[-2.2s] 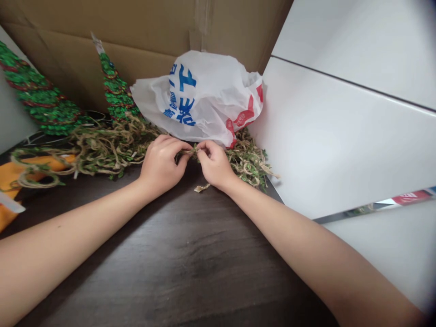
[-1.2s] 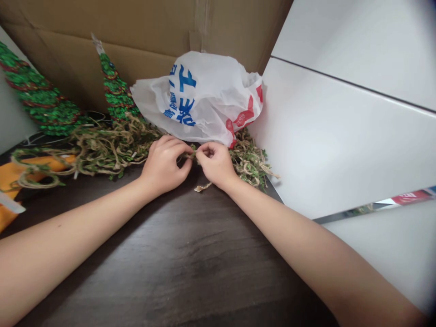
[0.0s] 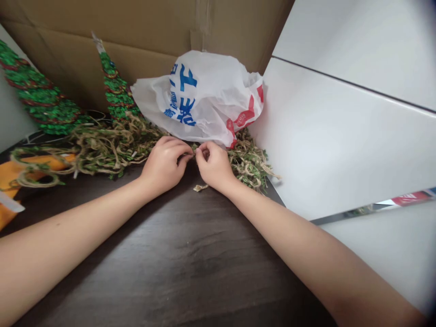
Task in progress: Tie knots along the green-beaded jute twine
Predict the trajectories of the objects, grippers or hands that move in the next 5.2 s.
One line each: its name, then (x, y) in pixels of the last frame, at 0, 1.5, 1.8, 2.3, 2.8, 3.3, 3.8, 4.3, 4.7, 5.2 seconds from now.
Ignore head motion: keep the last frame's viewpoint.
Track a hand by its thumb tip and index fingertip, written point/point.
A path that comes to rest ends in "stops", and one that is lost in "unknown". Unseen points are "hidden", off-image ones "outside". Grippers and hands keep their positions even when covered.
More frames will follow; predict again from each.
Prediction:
left hand: (189, 153)/(194, 158) (175, 145)/(182, 137) (193, 155)/(196, 154) (176, 153)/(182, 138) (192, 152)/(191, 158) (192, 154)/(195, 160) (189, 150)/(192, 155) (190, 151)/(192, 154) (188, 149)/(191, 154) (177, 139)/(179, 141)
right hand: (197, 150)/(198, 155) (202, 147)/(202, 150) (201, 147)/(200, 151) (201, 149)/(200, 151) (197, 147)/(198, 151) (198, 146)/(199, 151) (197, 144)/(197, 146) (194, 146)/(194, 150) (194, 146)/(193, 150) (200, 144)/(200, 151)

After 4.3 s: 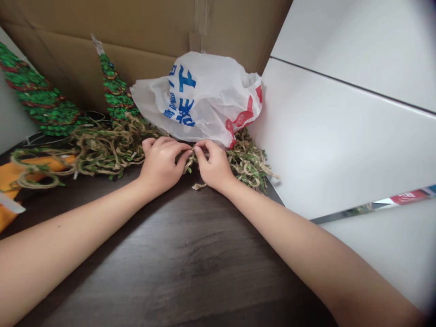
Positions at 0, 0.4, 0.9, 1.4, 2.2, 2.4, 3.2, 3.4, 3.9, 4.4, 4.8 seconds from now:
left hand: (190, 151)/(192, 155) (188, 149)/(191, 155) (177, 139)/(178, 141) (184, 146)/(184, 135) (183, 147)/(186, 147) (186, 148)/(187, 147) (174, 143)/(176, 143) (182, 147)/(184, 143) (180, 144)/(184, 146) (182, 143)/(184, 150) (190, 149)/(192, 153)

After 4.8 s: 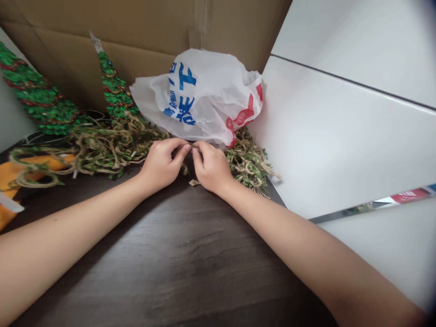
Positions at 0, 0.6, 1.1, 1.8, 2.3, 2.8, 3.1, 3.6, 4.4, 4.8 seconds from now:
left hand: (190, 148)/(192, 152) (187, 144)/(189, 151) (188, 147)/(191, 148) (191, 151)/(193, 151) (189, 148)/(193, 149) (182, 141)/(183, 148) (189, 146)/(190, 150) (189, 147)/(194, 147) (192, 149)/(190, 148) (192, 150)/(192, 147)
right hand: (193, 148)/(189, 150) (192, 147)/(193, 159) (202, 137)/(198, 148) (200, 146)/(194, 136) (198, 147)/(192, 147) (194, 144)/(192, 150) (192, 146)/(189, 150) (196, 149)/(190, 155) (190, 147)/(189, 153) (193, 143)/(196, 153)

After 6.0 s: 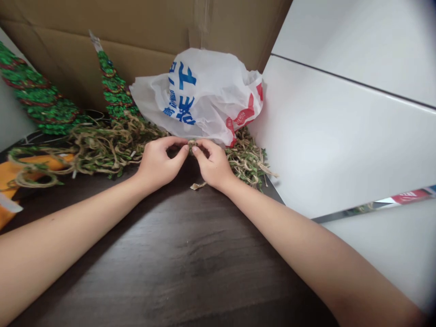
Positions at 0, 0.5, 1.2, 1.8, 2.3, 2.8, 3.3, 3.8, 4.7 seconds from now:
left hand: (188, 148)/(191, 146) (189, 149)/(192, 148) (189, 150)/(188, 153) (187, 150)/(189, 152) (188, 148)/(191, 149) (187, 152)/(188, 153) (188, 153)/(188, 155) (188, 150)/(187, 152) (190, 151)/(192, 154)

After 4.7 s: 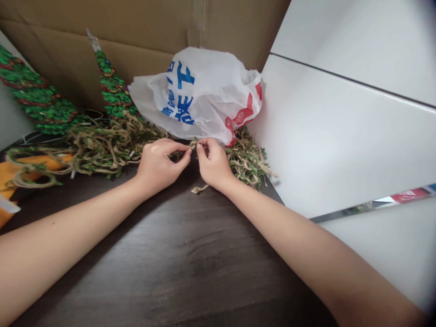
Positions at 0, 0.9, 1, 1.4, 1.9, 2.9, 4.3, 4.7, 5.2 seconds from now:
left hand: (189, 151)/(191, 154) (189, 154)/(186, 156) (189, 151)/(185, 156) (189, 151)/(191, 156) (189, 148)/(189, 147) (188, 152)/(188, 151) (181, 145)/(181, 144) (184, 147)/(187, 148) (188, 148)/(190, 153)

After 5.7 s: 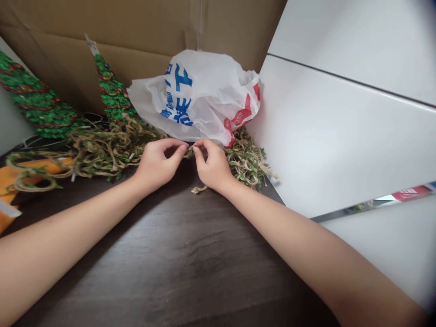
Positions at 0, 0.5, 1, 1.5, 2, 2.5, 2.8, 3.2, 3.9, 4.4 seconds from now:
left hand: (187, 147)/(190, 149) (189, 156)/(190, 157) (183, 150)/(186, 151) (188, 151)/(190, 154) (187, 152)/(187, 154) (191, 153)/(190, 154) (178, 145)/(179, 141) (189, 153)/(190, 156) (187, 155)/(189, 160) (186, 154)/(187, 154)

